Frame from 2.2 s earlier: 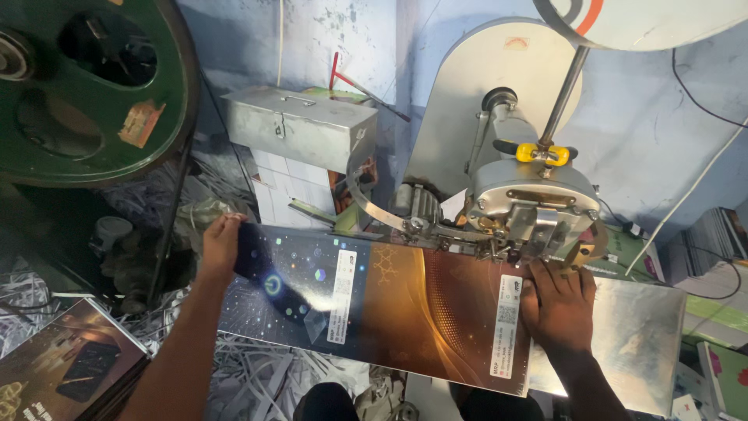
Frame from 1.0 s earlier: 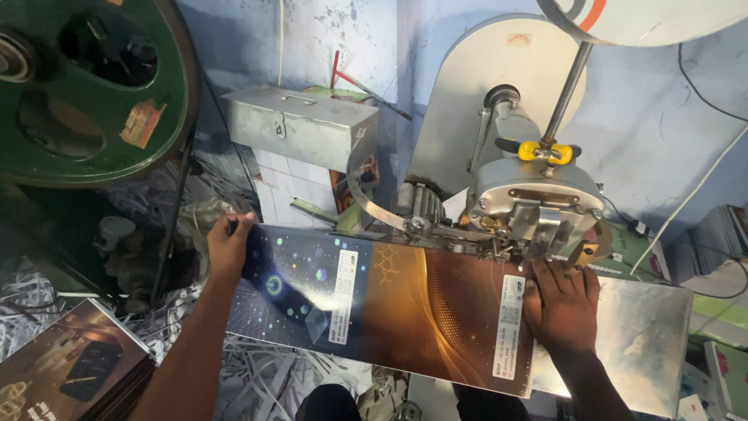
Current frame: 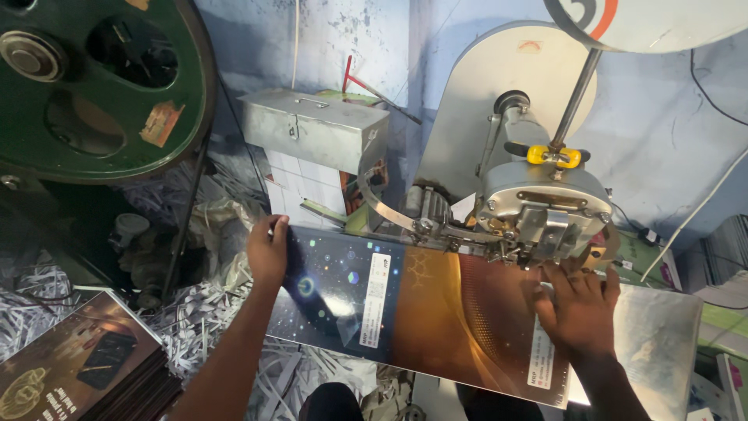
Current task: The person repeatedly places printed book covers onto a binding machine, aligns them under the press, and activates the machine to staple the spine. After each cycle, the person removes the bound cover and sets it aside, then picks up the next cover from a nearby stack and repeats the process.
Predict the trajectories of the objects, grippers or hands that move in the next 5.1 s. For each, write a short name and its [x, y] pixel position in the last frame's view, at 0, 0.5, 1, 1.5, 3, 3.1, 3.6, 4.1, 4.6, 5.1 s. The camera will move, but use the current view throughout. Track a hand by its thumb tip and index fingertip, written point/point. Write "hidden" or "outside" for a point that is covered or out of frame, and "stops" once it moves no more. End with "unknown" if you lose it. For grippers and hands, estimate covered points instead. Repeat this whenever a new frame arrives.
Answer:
blue and brown printed book cover: [400, 310] [417, 311] [427, 311] [430, 311] [469, 318] [474, 319] [482, 321] [484, 321] [503, 325] [534, 331]
left hand: [284, 219]/[280, 217] [298, 223]/[294, 221] [308, 226]/[302, 221] [309, 228]/[304, 221] [341, 253]/[339, 236] [345, 255]/[341, 236] [351, 256]/[349, 238] [351, 257]/[346, 242] [368, 261]/[366, 247] [393, 269]/[389, 252]
right hand: [538, 296]/[549, 264] [561, 297]/[568, 267] [576, 299]/[587, 276] [576, 299]/[590, 277] [562, 296]/[577, 277] [565, 298]/[582, 275] [576, 297]/[591, 270] [575, 297]/[592, 270] [557, 288]/[566, 270] [538, 286]/[547, 261]

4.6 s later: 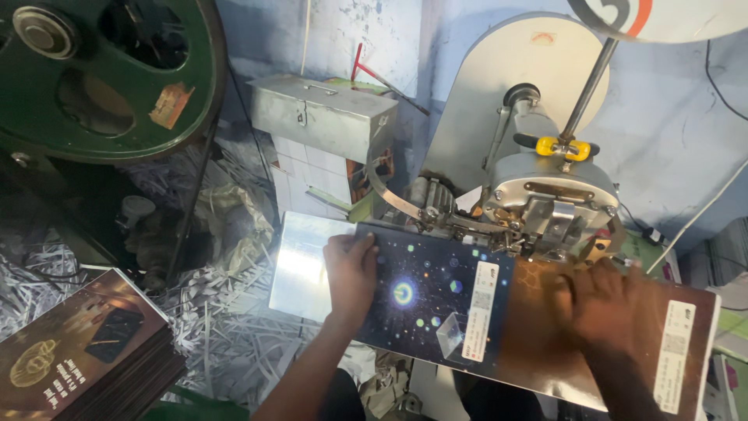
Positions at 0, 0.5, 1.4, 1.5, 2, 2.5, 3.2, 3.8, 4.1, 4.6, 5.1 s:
blue and brown printed book cover: [506, 319] [537, 326] [556, 330] [558, 330] [575, 335] [604, 340] [612, 344] [630, 348] [645, 352] [665, 357] [677, 360]
left hand: [373, 251]/[371, 237] [397, 260]/[394, 243] [404, 272]/[404, 253] [401, 277]/[406, 259] [409, 284]/[420, 265] [433, 286]/[444, 269] [441, 289]/[450, 275] [459, 292]/[466, 274] [474, 297]/[475, 269] [488, 300]/[490, 273] [498, 306]/[500, 276]
right hand: [562, 285]/[572, 267] [543, 282]/[554, 257] [561, 287]/[569, 261] [564, 287]/[571, 262] [540, 281]/[550, 257] [539, 286]/[552, 256] [547, 289]/[561, 259] [538, 290]/[537, 257] [548, 295]/[551, 258] [568, 298]/[568, 263] [576, 303]/[577, 269]

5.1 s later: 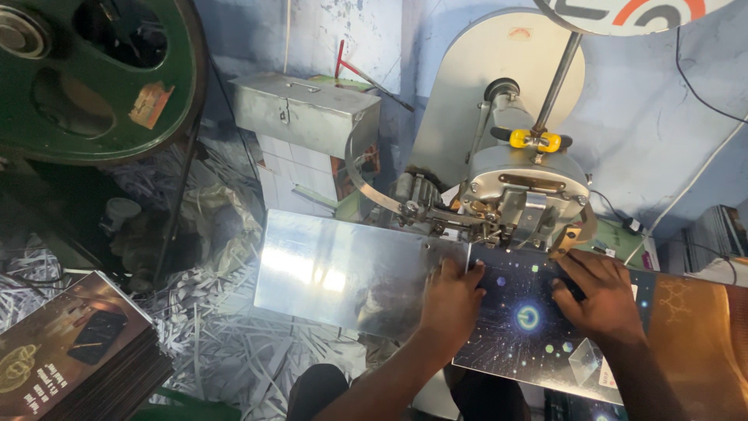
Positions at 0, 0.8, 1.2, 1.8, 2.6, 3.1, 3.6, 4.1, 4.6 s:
blue and brown printed book cover: [649, 339] [654, 348] [660, 348] [716, 364] outside outside outside outside outside
left hand: [480, 293]/[481, 264] [485, 296]/[485, 267] [485, 298]/[485, 270] [497, 309]/[485, 267] [540, 336]/[563, 309] [549, 334]/[584, 300] [551, 331]/[585, 302] [547, 336]/[587, 305] [543, 341]/[571, 303]
right hand: [556, 289]/[556, 256] [581, 303]/[574, 257] [655, 332]/[626, 271] [709, 328]/[702, 305] outside outside outside outside [698, 358]/[728, 335]

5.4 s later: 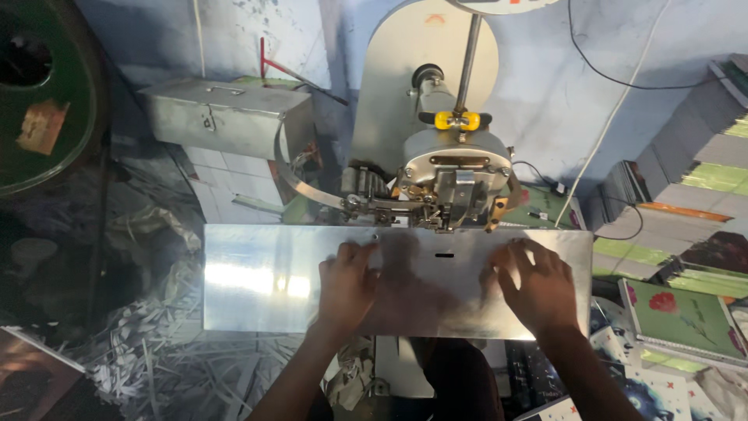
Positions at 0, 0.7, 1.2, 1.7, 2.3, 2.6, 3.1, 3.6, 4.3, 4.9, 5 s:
blue and brown printed book cover: [23, 374] [23, 374] [23, 374] [23, 374] [23, 374] [23, 374] outside outside outside outside outside
left hand: [370, 273]/[375, 244] [328, 269]/[313, 238] [303, 278]/[279, 243] [257, 292]/[241, 264] [114, 369]/[80, 349] [76, 405]/[42, 381] [69, 399]/[54, 384] [94, 400]/[81, 376] [146, 391]/[131, 362] [93, 324]/[75, 309] [97, 313]/[73, 304]
right hand: [503, 274]/[513, 244] [394, 266]/[389, 245] [334, 258]/[323, 237] [277, 249]/[270, 222] [274, 243]/[277, 221] [273, 245]/[277, 220] [274, 247]/[278, 218] [242, 272]/[245, 242] [159, 337]/[156, 331] [200, 319]/[192, 298] [199, 319]/[190, 297]

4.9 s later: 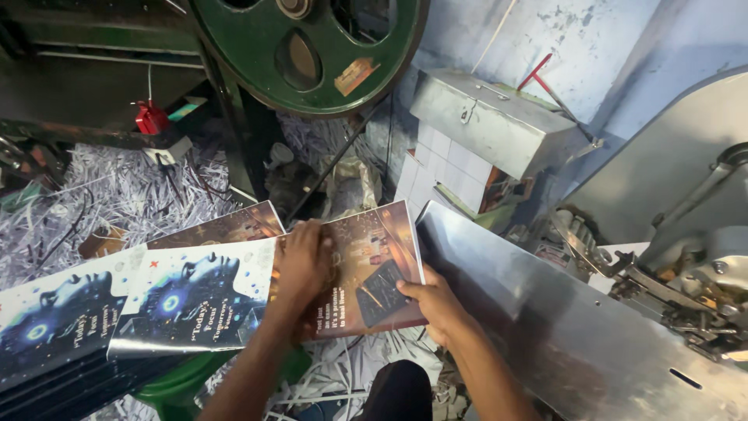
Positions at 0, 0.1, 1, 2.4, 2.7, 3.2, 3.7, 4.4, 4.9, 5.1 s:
blue and brown printed book cover: [269, 291] [275, 290] [276, 294] [271, 296] [316, 289] [353, 242] [336, 233] [335, 238] [352, 243] [351, 237]
left hand: [327, 242]/[319, 223] [327, 234]/[314, 217] [344, 234]/[329, 237] [345, 241]/[328, 246] [288, 241]/[264, 224] [187, 264]/[192, 263] [176, 251]/[178, 234] [182, 203]/[173, 188] [194, 179]/[188, 163] [190, 170]/[182, 152]
right hand: [398, 285]/[395, 262] [399, 285]/[396, 261] [412, 290]/[409, 265] [432, 305]/[420, 301] [465, 308]/[451, 305] [487, 285]/[475, 287] [495, 269]/[489, 270] [547, 229]/[517, 236] [544, 272]/[535, 284] [536, 287]/[520, 280]

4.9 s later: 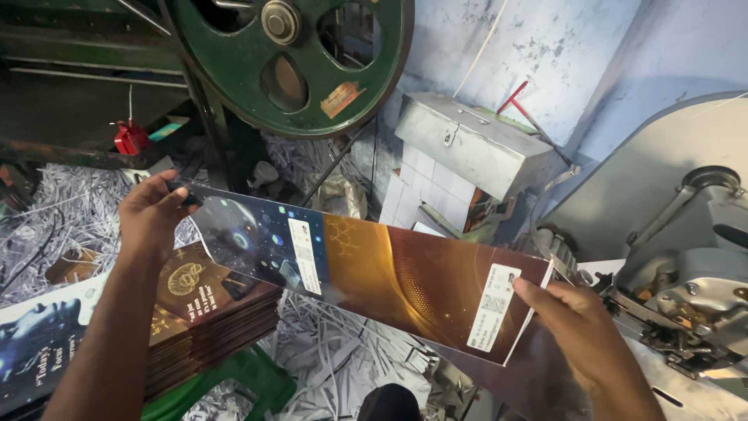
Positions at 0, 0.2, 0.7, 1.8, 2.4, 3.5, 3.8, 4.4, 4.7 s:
blue and brown printed book cover: [327, 260] [318, 261] [334, 229] [392, 263] [407, 276] [472, 314] [482, 318] stops
left hand: [181, 190]/[175, 175] [177, 182]/[170, 164] [203, 121]/[199, 102] [314, 170]/[316, 158] [334, 184]/[338, 172] [382, 208]/[385, 190] [386, 211]/[387, 195] stops
right hand: [524, 288]/[515, 299] [517, 301]/[501, 295] [505, 310]/[499, 300] [536, 318]/[546, 339] [562, 335]/[579, 362] [652, 393]/[700, 397] [664, 398]/[716, 376] [696, 402]/[716, 379] [697, 404]/[717, 378]

